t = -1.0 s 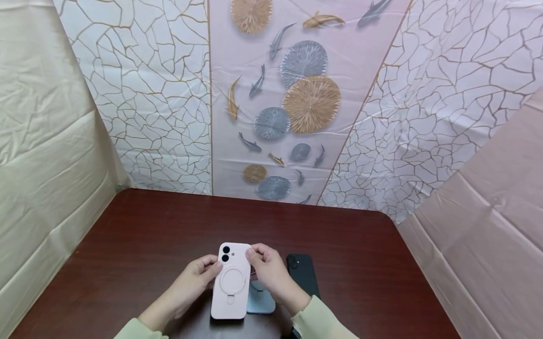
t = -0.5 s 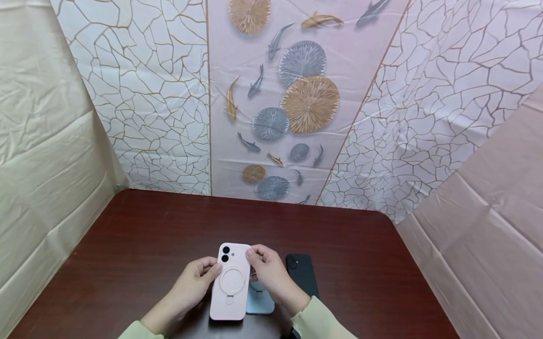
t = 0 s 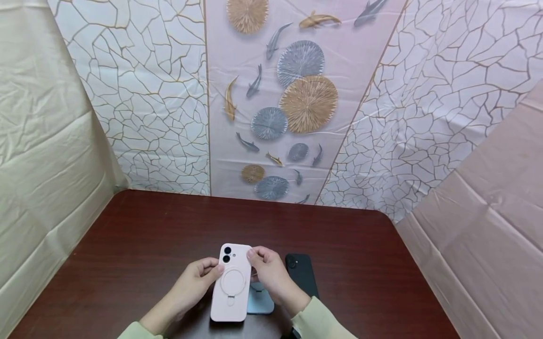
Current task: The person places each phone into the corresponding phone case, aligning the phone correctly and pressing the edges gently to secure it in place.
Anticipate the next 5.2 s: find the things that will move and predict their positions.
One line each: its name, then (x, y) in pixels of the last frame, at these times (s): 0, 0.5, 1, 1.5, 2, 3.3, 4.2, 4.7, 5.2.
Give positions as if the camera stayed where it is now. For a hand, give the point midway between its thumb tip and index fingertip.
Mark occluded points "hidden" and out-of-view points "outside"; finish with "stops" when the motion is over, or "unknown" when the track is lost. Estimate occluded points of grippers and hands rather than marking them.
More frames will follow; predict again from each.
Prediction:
phone in pink case: (232, 282) (236, 274) (238, 273) (238, 271) (237, 265) (231, 260) (228, 257) (227, 256) (233, 247)
left hand: (231, 264) (233, 268) (236, 269) (237, 273) (234, 268) (229, 263) (226, 260) (225, 258) (229, 263)
right hand: (252, 251) (257, 245) (259, 245) (261, 242) (254, 245) (248, 254) (244, 261) (243, 263) (247, 254)

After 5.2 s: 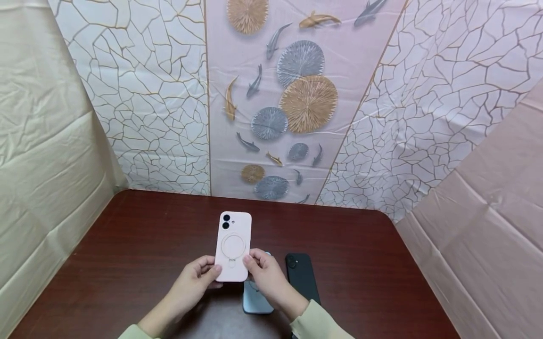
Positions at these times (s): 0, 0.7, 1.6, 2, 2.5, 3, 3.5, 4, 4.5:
phone in pink case: (233, 247) (233, 247) (224, 255) (225, 263) (216, 273) (210, 275) stops
left hand: (229, 262) (232, 268) (222, 261) (222, 267) (212, 260) (210, 274) (208, 283) stops
right hand: (247, 254) (247, 254) (241, 258) (242, 255) (234, 262) (229, 269) stops

